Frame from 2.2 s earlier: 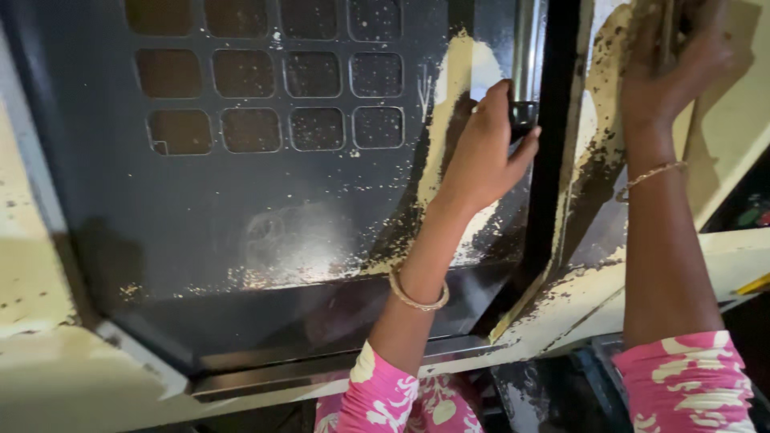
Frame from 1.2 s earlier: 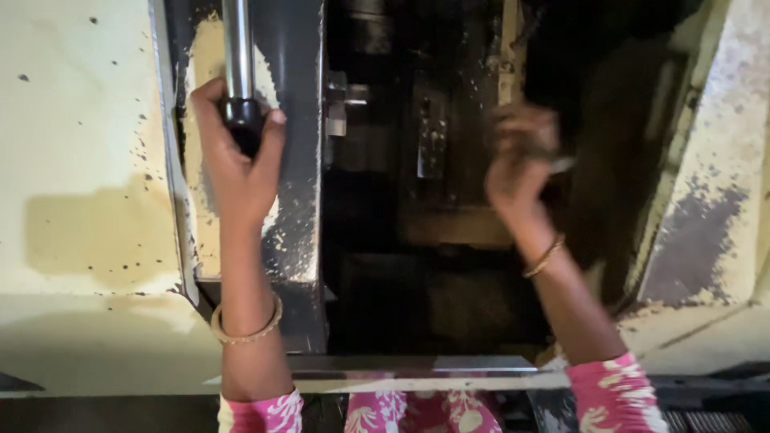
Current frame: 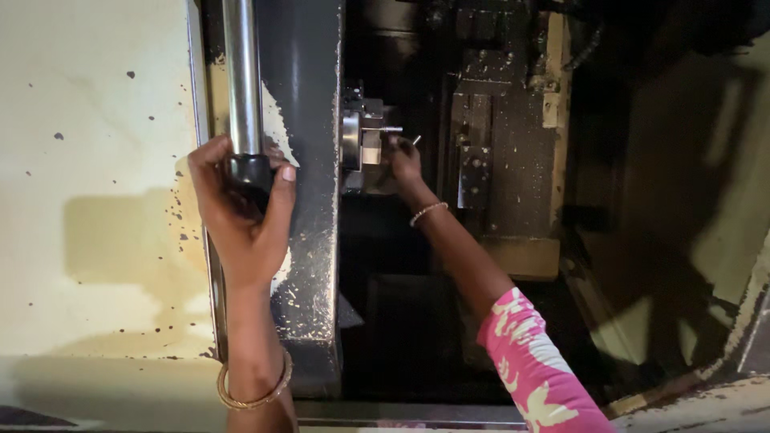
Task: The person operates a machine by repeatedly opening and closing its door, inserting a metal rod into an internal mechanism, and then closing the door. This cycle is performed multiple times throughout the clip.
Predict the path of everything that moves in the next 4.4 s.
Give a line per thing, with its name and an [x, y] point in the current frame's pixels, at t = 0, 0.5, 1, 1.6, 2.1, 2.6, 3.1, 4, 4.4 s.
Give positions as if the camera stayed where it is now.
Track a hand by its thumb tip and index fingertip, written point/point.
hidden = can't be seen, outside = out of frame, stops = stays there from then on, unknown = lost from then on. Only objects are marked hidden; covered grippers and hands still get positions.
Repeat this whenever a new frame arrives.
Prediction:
dark sliding machine door with handle: [289, 198] [296, 201] [298, 206] [304, 212] [306, 200] [299, 207] [297, 208] [310, 220] [263, 222]
slim metal rod: [413, 143] [439, 133] [401, 129] [397, 136] [379, 138] [379, 134] [387, 130] [393, 140] [393, 140]
slim metal rod: [383, 129] [403, 127] [404, 158] [442, 137] [407, 145] [414, 138] [421, 132] [410, 374] hidden
left hand: [288, 167]/[240, 148] [293, 170]/[243, 149] [294, 168]/[245, 151] [297, 165]/[251, 140] [287, 160]/[247, 139] [284, 154]/[244, 140] [292, 160]/[248, 144] [288, 156]/[248, 141] [269, 147]/[237, 136]
right hand: [391, 143]/[388, 139] [436, 127]/[423, 133] [442, 119]/[429, 122] [434, 123]/[438, 121] [398, 145]/[414, 127] [398, 146]/[406, 128] [410, 122]/[407, 128] [430, 368]/[410, 353] outside/[725, 431]

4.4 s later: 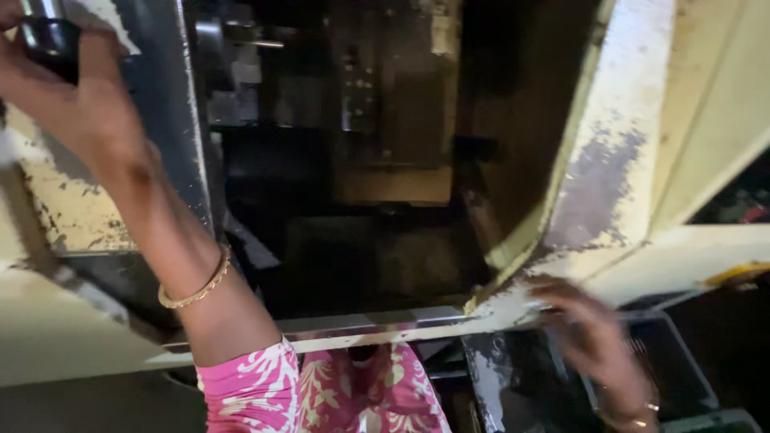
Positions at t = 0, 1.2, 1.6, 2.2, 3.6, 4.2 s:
dark sliding machine door with handle: [126, 156] [329, 199] [327, 192] [286, 187] stops
slim metal rod: hidden hidden [592, 339] [597, 337] [413, 346] [409, 350]
left hand: [101, 38]/[46, 13] [546, 130]/[519, 80] [563, 148]/[533, 96] [520, 400]/[533, 377] [380, 304]/[393, 320] [389, 307]/[397, 327]
right hand: [536, 310]/[525, 293] [615, 336]/[634, 328] [578, 350]/[590, 339] [593, 346]/[605, 346] [427, 348]/[416, 338] [422, 351]/[415, 352]

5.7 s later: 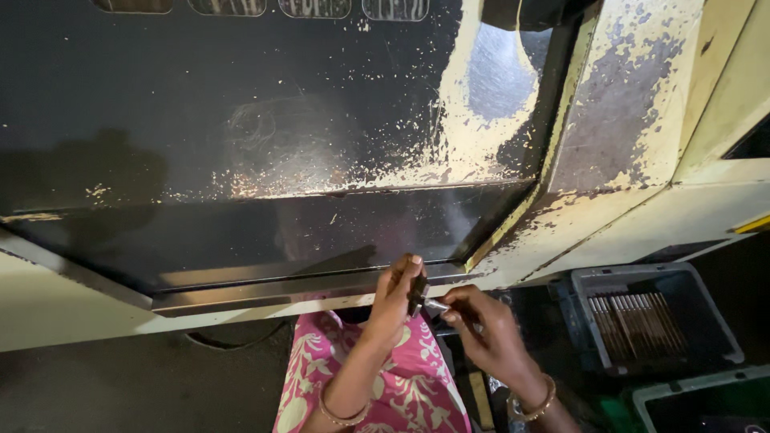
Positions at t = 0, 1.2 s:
slim metal rod: [437, 306] [450, 317]
dark metal ring gauge: [416, 295] [437, 308]
left hand: [416, 258]/[421, 280] [446, 269]/[449, 289]
right hand: [447, 316]/[448, 301] [437, 324]/[440, 324]

